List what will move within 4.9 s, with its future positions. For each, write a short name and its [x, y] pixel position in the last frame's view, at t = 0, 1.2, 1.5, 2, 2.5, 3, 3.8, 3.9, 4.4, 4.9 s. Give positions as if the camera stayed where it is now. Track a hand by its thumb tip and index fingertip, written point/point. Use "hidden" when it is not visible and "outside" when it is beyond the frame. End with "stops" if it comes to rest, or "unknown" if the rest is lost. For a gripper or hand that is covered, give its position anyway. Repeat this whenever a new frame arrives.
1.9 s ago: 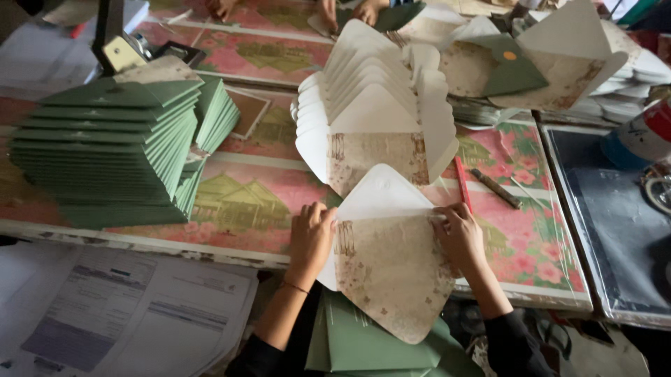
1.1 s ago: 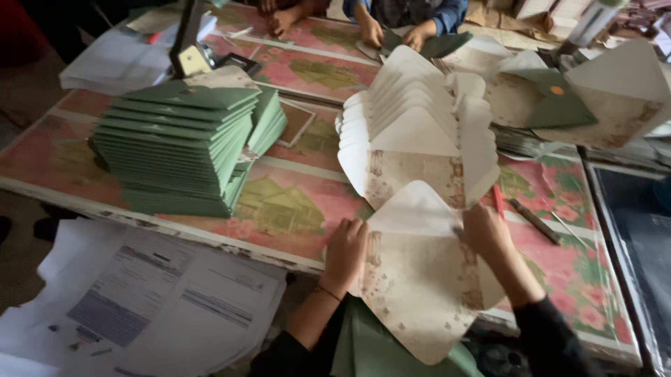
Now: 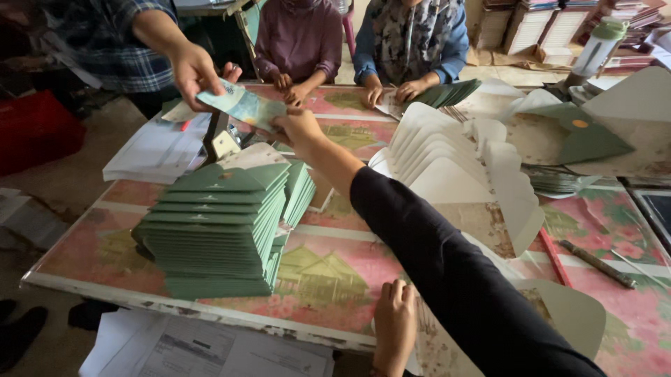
green envelope with floral lining: [493, 319] [501, 345] [502, 341] [497, 335] [496, 337] [478, 339] [482, 330] [479, 330] stops
blue banknotes: [243, 106] outside outside outside outside outside stops
left hand: [410, 303]/[412, 296] [423, 304]/[423, 301] [423, 302]/[429, 297] [416, 299]/[423, 293] [414, 300]/[417, 294] [410, 306]/[412, 296] [398, 333]/[388, 305] [423, 333]/[422, 305] [435, 350]/[430, 310] [433, 362]/[432, 308]
right hand: [260, 119]/[260, 107] outside outside outside outside [524, 302]/[525, 295] [568, 344]/[560, 327] [528, 342]/[529, 313] [525, 361]/[515, 313] outside/[518, 317]

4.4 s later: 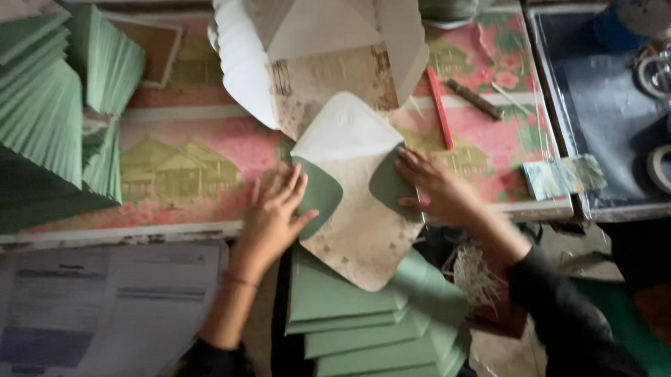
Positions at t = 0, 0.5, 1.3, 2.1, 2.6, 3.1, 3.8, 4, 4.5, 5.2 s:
green envelope with floral lining: [354, 192] [354, 189] [354, 187] [353, 199] [360, 204] [382, 263] [406, 283] stops
green envelope with floral lining: [331, 75] [331, 75] [331, 75] [331, 75] [331, 75] [337, 84] [348, 177] [348, 177] [350, 185] [349, 184]
left hand: [316, 220]/[308, 182] [314, 231]/[311, 179] [311, 195]/[288, 158] [346, 180]/[334, 152] [337, 180]/[326, 149] [302, 296]/[319, 298] [329, 240]/[337, 247] [296, 168]/[284, 152] [292, 172]/[282, 165] [304, 195]/[292, 164]
right hand: [401, 208]/[394, 166] [411, 224]/[397, 169] [393, 183]/[386, 141] [366, 182]/[362, 146] [404, 178]/[386, 159] [366, 152]/[343, 131] [399, 156]/[399, 139] [394, 146]/[394, 128] [401, 150]/[399, 137] [402, 179]/[400, 155]

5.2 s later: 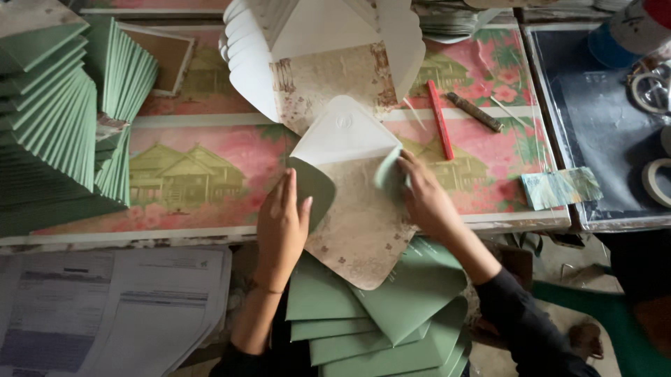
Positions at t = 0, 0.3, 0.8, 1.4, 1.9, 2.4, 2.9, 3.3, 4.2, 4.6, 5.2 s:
green envelope with floral lining: [351, 196] [350, 196] [352, 194] [355, 195] [351, 203] [352, 208] [347, 208] [368, 305] [369, 313] stops
green envelope with floral lining: [333, 75] [333, 75] [333, 75] [333, 75] [333, 75] [333, 75] [333, 75] [326, 95] [354, 201] stops
left hand: [308, 206]/[297, 175] [315, 210]/[305, 182] [314, 236]/[310, 183] [310, 205]/[292, 178] [315, 196]/[315, 144] [335, 189]/[328, 162] [321, 210]/[306, 175] [291, 289]/[340, 285] [300, 178]/[290, 165] [300, 177]/[291, 176] [299, 206]/[292, 179]
right hand: [403, 192]/[401, 169] [392, 200]/[388, 173] [408, 228]/[390, 175] [392, 187]/[395, 150] [383, 189]/[365, 163] [364, 208]/[346, 171] [437, 144]/[401, 142] [360, 154]/[343, 137] [402, 165]/[403, 148] [404, 168]/[405, 164] [406, 196]/[401, 170]

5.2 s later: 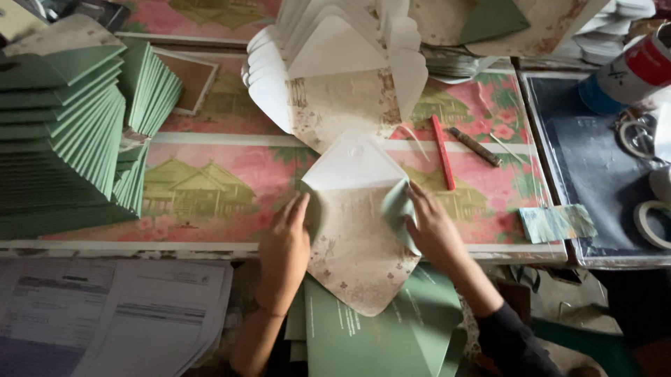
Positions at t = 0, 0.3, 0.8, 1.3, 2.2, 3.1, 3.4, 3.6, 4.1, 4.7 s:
green envelope with floral lining: [360, 223] [358, 223] [359, 213] [358, 214] [356, 226] [378, 315] [380, 306] [378, 324] stops
green envelope with floral lining: [344, 99] [344, 99] [344, 99] [344, 99] [344, 99] [342, 99] [342, 133] [352, 203] [360, 225] [355, 229]
left hand: [308, 225]/[304, 199] [317, 228]/[311, 204] [313, 249]/[316, 201] [315, 220]/[300, 194] [335, 213]/[340, 188] [320, 297]/[345, 305] [298, 311]/[349, 306] [315, 249]/[336, 236] [305, 204]/[294, 196] [300, 204]/[293, 209]
right hand: [410, 222]/[407, 197] [397, 226]/[398, 200] [413, 247]/[393, 192] [400, 210]/[401, 170] [375, 214]/[361, 187] [368, 177]/[357, 139] [377, 192]/[368, 188] [394, 245]/[382, 236] [399, 186]/[400, 175] [402, 197]/[401, 191]

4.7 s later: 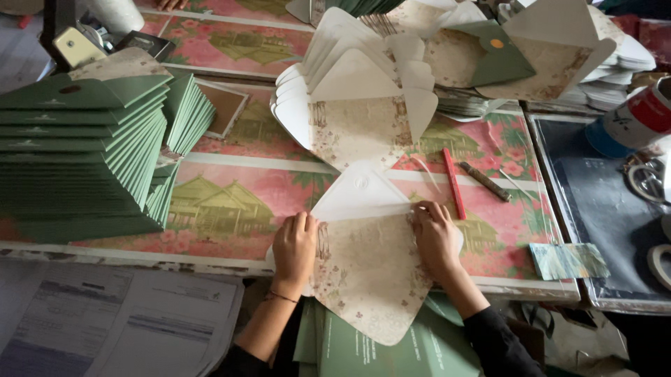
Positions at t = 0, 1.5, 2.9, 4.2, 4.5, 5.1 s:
green envelope with floral lining: [369, 254] [367, 244] [368, 252] [410, 357] stops
green envelope with floral lining: [360, 126] [360, 126] [360, 126] [362, 210] [365, 251] [366, 252]
left hand: [317, 226]/[310, 231] [328, 277]/[327, 229] [339, 242]/[350, 215] [315, 284]/[339, 273] [320, 235]/[311, 214] [320, 233]/[309, 226]
right hand: [416, 226]/[416, 220] [419, 279]/[403, 227] [381, 240]/[372, 208] [387, 275]/[378, 269] [411, 232]/[413, 217] [414, 227]/[412, 217]

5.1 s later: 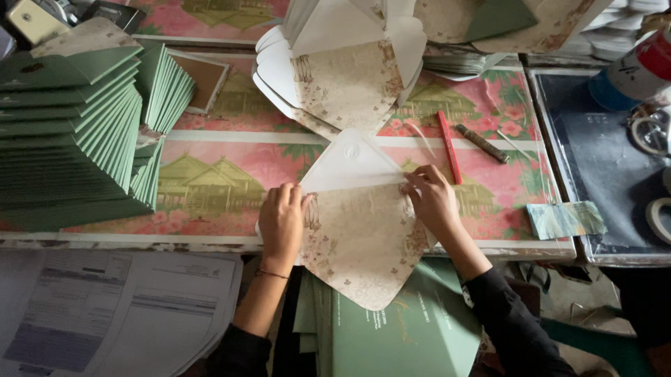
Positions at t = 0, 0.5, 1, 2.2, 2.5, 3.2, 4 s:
green envelope with floral lining: [362, 222] [363, 221] [359, 216] [358, 214] [360, 218] [359, 226] [403, 322]
left hand: [312, 205]/[301, 198] [289, 226]/[271, 198] [321, 226]/[313, 201] [320, 217]/[302, 195] [323, 215]/[338, 166] [345, 211]/[347, 175] [321, 305]/[360, 304]
right hand: [408, 194]/[406, 184] [451, 210]/[443, 198] [401, 222]/[399, 196] [403, 219]/[395, 162] [397, 215]/[376, 187] [378, 241]/[361, 217] [453, 236]/[442, 235]

